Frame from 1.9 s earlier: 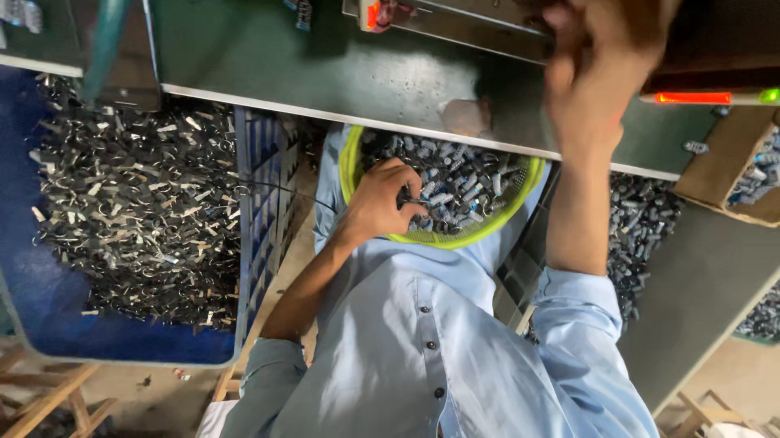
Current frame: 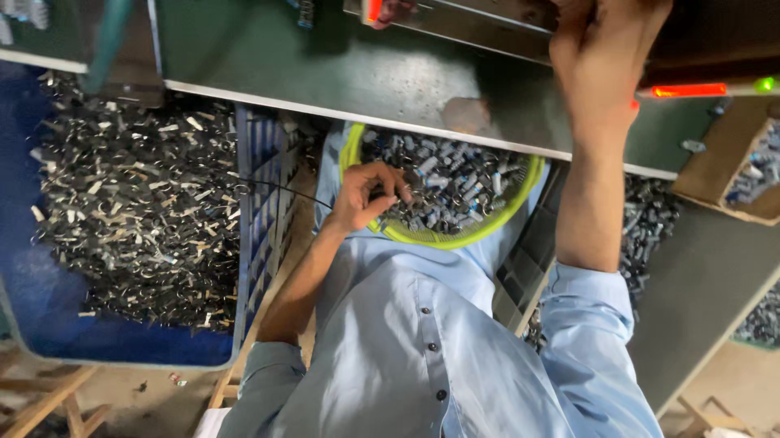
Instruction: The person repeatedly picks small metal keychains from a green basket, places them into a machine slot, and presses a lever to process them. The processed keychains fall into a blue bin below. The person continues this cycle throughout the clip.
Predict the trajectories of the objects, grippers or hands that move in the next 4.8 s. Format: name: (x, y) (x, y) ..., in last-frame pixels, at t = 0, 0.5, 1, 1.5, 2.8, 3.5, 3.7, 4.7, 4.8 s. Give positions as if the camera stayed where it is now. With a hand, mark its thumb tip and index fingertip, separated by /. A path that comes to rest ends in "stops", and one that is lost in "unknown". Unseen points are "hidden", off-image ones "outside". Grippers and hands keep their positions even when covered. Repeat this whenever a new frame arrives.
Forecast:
small grey-blue plastic part: hidden (424, 190) (453, 163) hidden hidden hidden hidden hidden hidden
small grey-blue plastic part: hidden hidden hidden hidden hidden hidden hidden (430, 189) (449, 177)
bunch of black metal clips: (379, 192) (387, 194) (387, 185) (379, 187) (388, 194) (405, 204) (400, 205) (401, 198) (403, 195)
left hand: (395, 201)/(388, 195) (400, 201)/(393, 185) (410, 190)/(412, 180) (402, 192)/(401, 196) (406, 188)/(401, 184) (409, 205)/(412, 194) (409, 206)/(409, 199) (416, 195)/(420, 185) (415, 194)/(420, 183)

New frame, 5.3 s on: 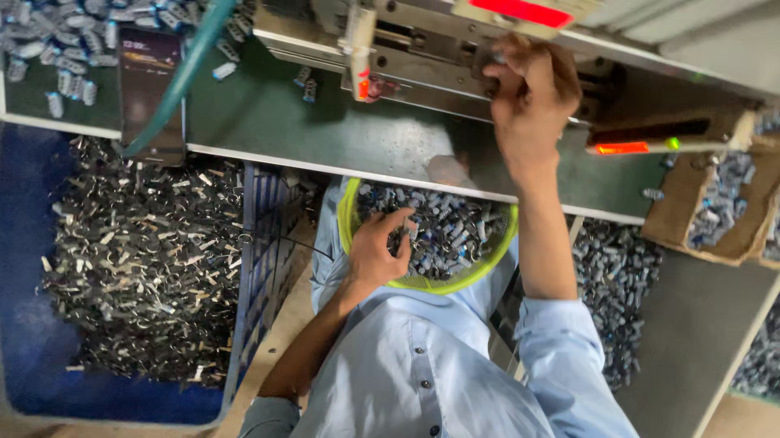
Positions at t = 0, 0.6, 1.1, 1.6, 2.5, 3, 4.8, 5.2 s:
small grey-blue plastic part: hidden hidden hidden (434, 238) (495, 186) (497, 54) hidden hidden
bunch of black metal clips: (396, 240) (394, 246) (424, 249) (406, 243) (399, 231) (403, 229) (375, 225) (376, 232)
left hand: (407, 235)/(411, 209) (404, 239)/(409, 232) (424, 252)/(428, 232) (421, 242)/(419, 232) (419, 229)/(415, 223) (421, 227)/(416, 220) (383, 219)/(384, 207) (390, 225)/(390, 216)
right hand: (515, 59)/(514, 50) (426, 260)/(431, 239) (442, 243)/(440, 239) (432, 241)/(440, 231) (499, 183)/(521, 187) (512, 58)/(510, 48) unknown

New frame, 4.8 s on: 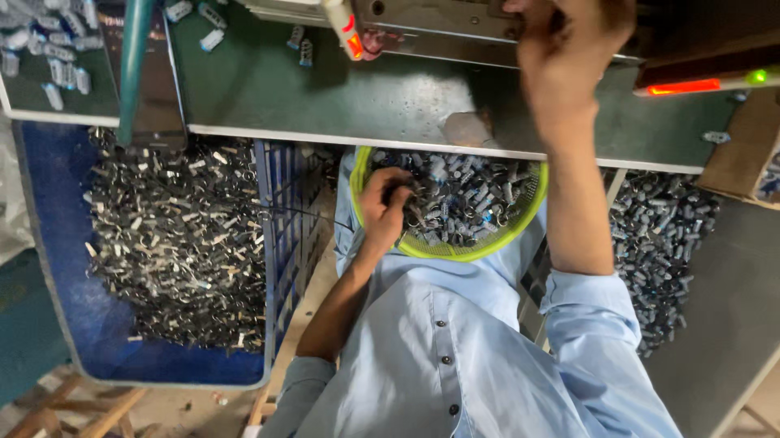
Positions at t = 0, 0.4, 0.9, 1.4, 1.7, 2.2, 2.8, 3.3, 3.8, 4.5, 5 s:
small grey-blue plastic part: hidden hidden hidden (531, 76) outside hidden hidden hidden hidden hidden hidden
bunch of black metal clips: (395, 191) (395, 199) (408, 201) (412, 194) (414, 190) (407, 197) (398, 207) (406, 199) (397, 199) (413, 203) (410, 210)
left hand: (403, 184)/(403, 171) (410, 190)/(409, 181) (429, 204)/(424, 187) (427, 199)/(425, 184) (431, 196)/(425, 179) (426, 200)/(421, 187) (418, 214)/(412, 196) (422, 203)/(420, 193) (419, 203)/(410, 192) (428, 215)/(421, 190) (428, 212)/(428, 202)

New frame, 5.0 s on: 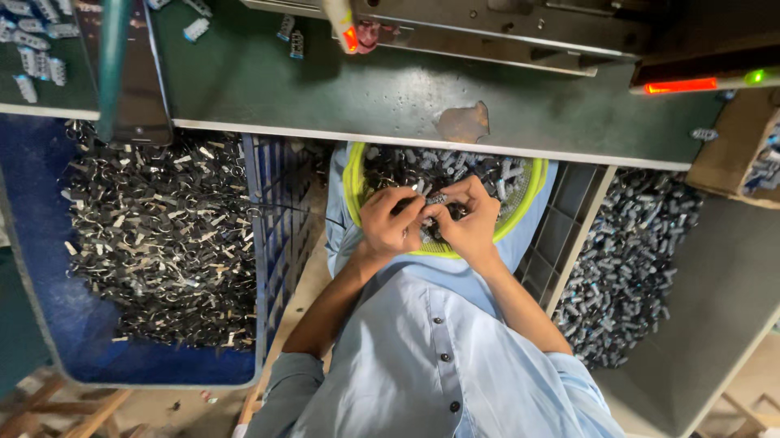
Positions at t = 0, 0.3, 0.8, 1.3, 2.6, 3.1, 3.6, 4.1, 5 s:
small grey-blue plastic part: (436, 200) (514, 139) hidden hidden hidden hidden hidden hidden hidden
small grey-blue plastic part: hidden hidden hidden hidden hidden (421, 210) (490, 162) hidden hidden
bunch of black metal clips: (403, 207) (407, 209) (389, 198) (393, 213) (393, 222) (395, 224) (395, 210) (387, 209) (395, 252)
left hand: (421, 208)/(421, 199) (422, 201)/(417, 195) (411, 196)/(403, 187) (414, 209)/(407, 193) (404, 227)/(407, 207) (397, 231)/(399, 207) (405, 214)/(399, 201) (401, 212)/(396, 200) (373, 263)/(374, 269)
right hand: (430, 205)/(445, 198) (513, 140)/(536, 146) (553, 35)/(541, 21) (432, 207)/(424, 197) (544, 88)/(549, 66) (431, 210)/(424, 202) (493, 155)/(512, 154) (561, 36)/(562, 19) (416, 247)/(425, 226)

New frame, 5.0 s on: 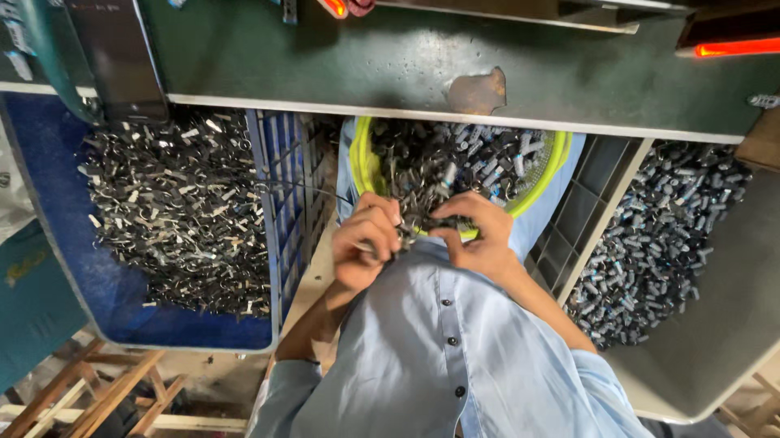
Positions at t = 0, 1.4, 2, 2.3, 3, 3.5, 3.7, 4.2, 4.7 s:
small grey-blue plastic part: hidden (502, 164) (506, 121) outside outside hidden hidden hidden hidden
bunch of black metal clips: (402, 231) hidden hidden hidden (431, 185) (415, 171) (411, 176) (410, 180) (418, 170)
left hand: (380, 243)/(381, 249) (437, 200)/(429, 188) (453, 213)/(435, 169) (439, 195)/(423, 163) (434, 184)/(429, 179) (420, 172)/(411, 170) (416, 177)/(410, 172) (415, 178)/(411, 174) (424, 171)/(426, 159)
right hand: (427, 224)/(436, 203) (508, 160)/(522, 164) (520, 111)/(539, 114) outside (460, 187)/(462, 161) (436, 181)/(448, 148) (442, 180)/(446, 155) (448, 166)/(439, 143) (467, 172)/(458, 165)

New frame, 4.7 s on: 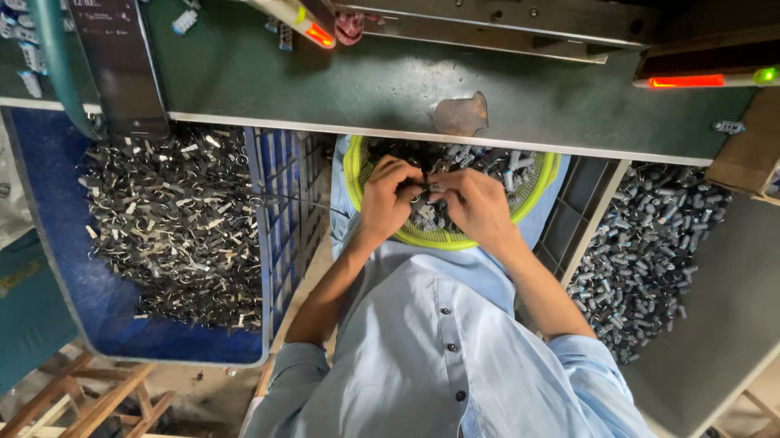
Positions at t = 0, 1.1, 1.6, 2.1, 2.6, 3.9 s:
small grey-blue plastic part: hidden hidden hidden (433, 182) (509, 140) hidden
bunch of black metal clips: (409, 187) (397, 198) (388, 202) (416, 187) (410, 179) (409, 185)
left hand: (415, 188)/(418, 177) (385, 187)/(384, 184) (382, 192)/(381, 191) (427, 186)/(433, 171) (422, 180)/(425, 168) (427, 193)/(415, 177)
right hand: (456, 190)/(447, 183) (530, 103)/(522, 115) (433, 207)/(442, 183) (456, 189)/(442, 183) (524, 135)/(550, 138) (443, 183)/(442, 177)

